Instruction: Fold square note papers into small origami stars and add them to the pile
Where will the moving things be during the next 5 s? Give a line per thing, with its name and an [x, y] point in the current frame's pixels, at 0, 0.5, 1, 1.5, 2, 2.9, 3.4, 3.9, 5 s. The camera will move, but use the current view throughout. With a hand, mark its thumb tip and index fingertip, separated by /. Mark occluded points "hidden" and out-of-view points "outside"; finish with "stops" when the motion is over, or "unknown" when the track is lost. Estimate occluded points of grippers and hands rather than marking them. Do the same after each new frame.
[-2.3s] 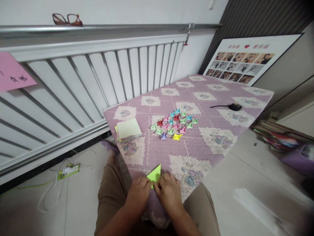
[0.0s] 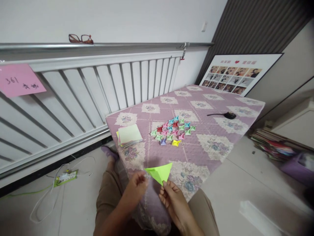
lime green folded paper: [160, 173] [156, 180] [155, 182] [158, 177] [156, 184] [156, 186] [159, 189] [155, 186] [155, 183]
left hand: [148, 179]/[146, 174] [156, 184]/[154, 185] [145, 172]/[146, 180] [149, 192]/[156, 186] [151, 197]/[157, 192] [150, 182]/[155, 181] [145, 185]/[152, 188] [148, 183]/[153, 185] [151, 181]/[154, 176]
right hand: [162, 181]/[164, 187] [154, 190]/[156, 195] [151, 190]/[154, 198] [154, 184]/[157, 191] [170, 190]/[168, 192] [162, 188]/[161, 188] [163, 185]/[162, 180] [160, 186]/[158, 185] [159, 181]/[155, 183]

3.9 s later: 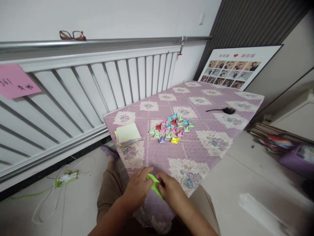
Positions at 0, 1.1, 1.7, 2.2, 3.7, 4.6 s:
left hand: [148, 182]/[153, 184] [150, 180]/[153, 174] [143, 183]/[148, 185] [145, 191]/[149, 190] [152, 186]/[151, 189] [150, 193]/[154, 188]
right hand: [159, 184]/[157, 183] [158, 180]/[154, 182] [161, 193]/[150, 191] [158, 189]/[155, 191] [158, 173]/[160, 178] [156, 170]/[155, 173]

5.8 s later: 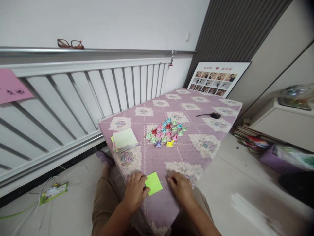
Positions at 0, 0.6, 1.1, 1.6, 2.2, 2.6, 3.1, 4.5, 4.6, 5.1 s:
left hand: [148, 187]/[148, 180] [150, 183]/[148, 178] [148, 183]/[150, 179] [148, 182]/[149, 182] [148, 191]/[154, 185] [147, 192]/[154, 185] [151, 187]/[148, 184] [151, 199]/[157, 192] [150, 200]/[156, 193] [149, 184]/[148, 175]
right hand: [168, 178]/[168, 180] [158, 181]/[157, 175] [160, 181]/[157, 175] [160, 182]/[160, 183] [162, 191]/[157, 186] [160, 182]/[160, 183] [160, 182]/[159, 180] [159, 184]/[162, 184] [159, 184]/[161, 179] [159, 185]/[159, 176]

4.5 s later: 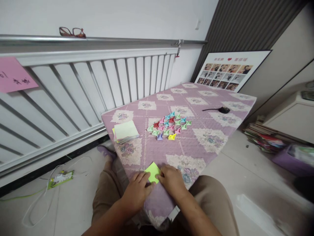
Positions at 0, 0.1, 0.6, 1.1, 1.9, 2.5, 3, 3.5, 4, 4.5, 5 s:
left hand: [150, 189]/[156, 183] [148, 190]/[155, 184] [148, 174]/[148, 166] [148, 176]/[149, 166] [147, 171]/[151, 171] [148, 183]/[149, 184] [148, 178]/[146, 182] [148, 178]/[149, 179] [153, 182]/[156, 178] [144, 190]/[151, 182] [145, 189]/[151, 183]
right hand: [159, 175]/[161, 175] [159, 175]/[161, 170] [159, 176]/[159, 168] [159, 176]/[158, 168] [158, 171]/[156, 172] [161, 183]/[159, 183] [159, 176]/[162, 180] [159, 176]/[163, 178] [156, 170]/[159, 170] [154, 168]/[158, 170] [156, 179]/[152, 177]

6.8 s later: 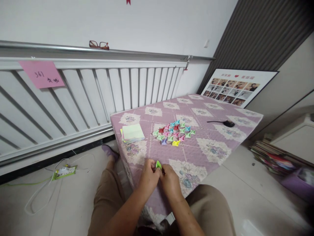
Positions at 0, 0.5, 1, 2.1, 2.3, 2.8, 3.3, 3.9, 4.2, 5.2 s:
lime green folded paper: [158, 165] [158, 167] [162, 175] [159, 184] stops
left hand: [157, 168]/[155, 165] [154, 168]/[156, 166] [155, 171]/[159, 165] [155, 182]/[157, 183] [155, 187]/[158, 186] [156, 200]/[160, 189] [156, 203]/[159, 191] [156, 202]/[159, 190] [155, 201]/[160, 191] [153, 183]/[154, 179]
right hand: [161, 168]/[160, 171] [161, 169]/[160, 173] [165, 172]/[164, 175] [161, 184]/[161, 184] [161, 185]/[159, 182] [163, 185]/[160, 182] [157, 174]/[161, 176] [162, 176]/[163, 179] [161, 183]/[161, 183] [163, 182]/[161, 180]

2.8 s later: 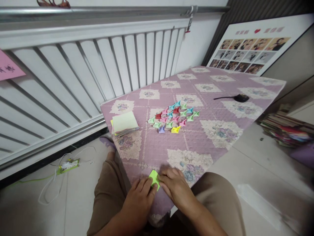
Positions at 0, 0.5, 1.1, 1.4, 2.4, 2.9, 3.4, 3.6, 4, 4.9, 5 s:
lime green folded paper: [155, 179] [154, 180] [155, 178] [153, 179] [154, 179] [154, 181] [154, 179] [154, 178] [154, 179] [151, 185] [151, 186]
left hand: [153, 197]/[158, 185] [153, 201]/[157, 186] [153, 199]/[157, 185] [152, 199]/[157, 187] [149, 179]/[151, 174] [148, 179]/[151, 174] [150, 178]/[150, 177] [150, 176]/[151, 176] [148, 176]/[150, 175] [148, 182]/[148, 183] [148, 182]/[148, 183]
right hand: [160, 182]/[157, 178] [153, 168]/[159, 170] [159, 171]/[160, 174] [159, 178]/[159, 179] [161, 177]/[158, 175] [158, 176]/[157, 177] [161, 176]/[157, 175] [161, 176]/[157, 174] [161, 177]/[158, 172] [155, 183]/[157, 187] [155, 182]/[156, 183]

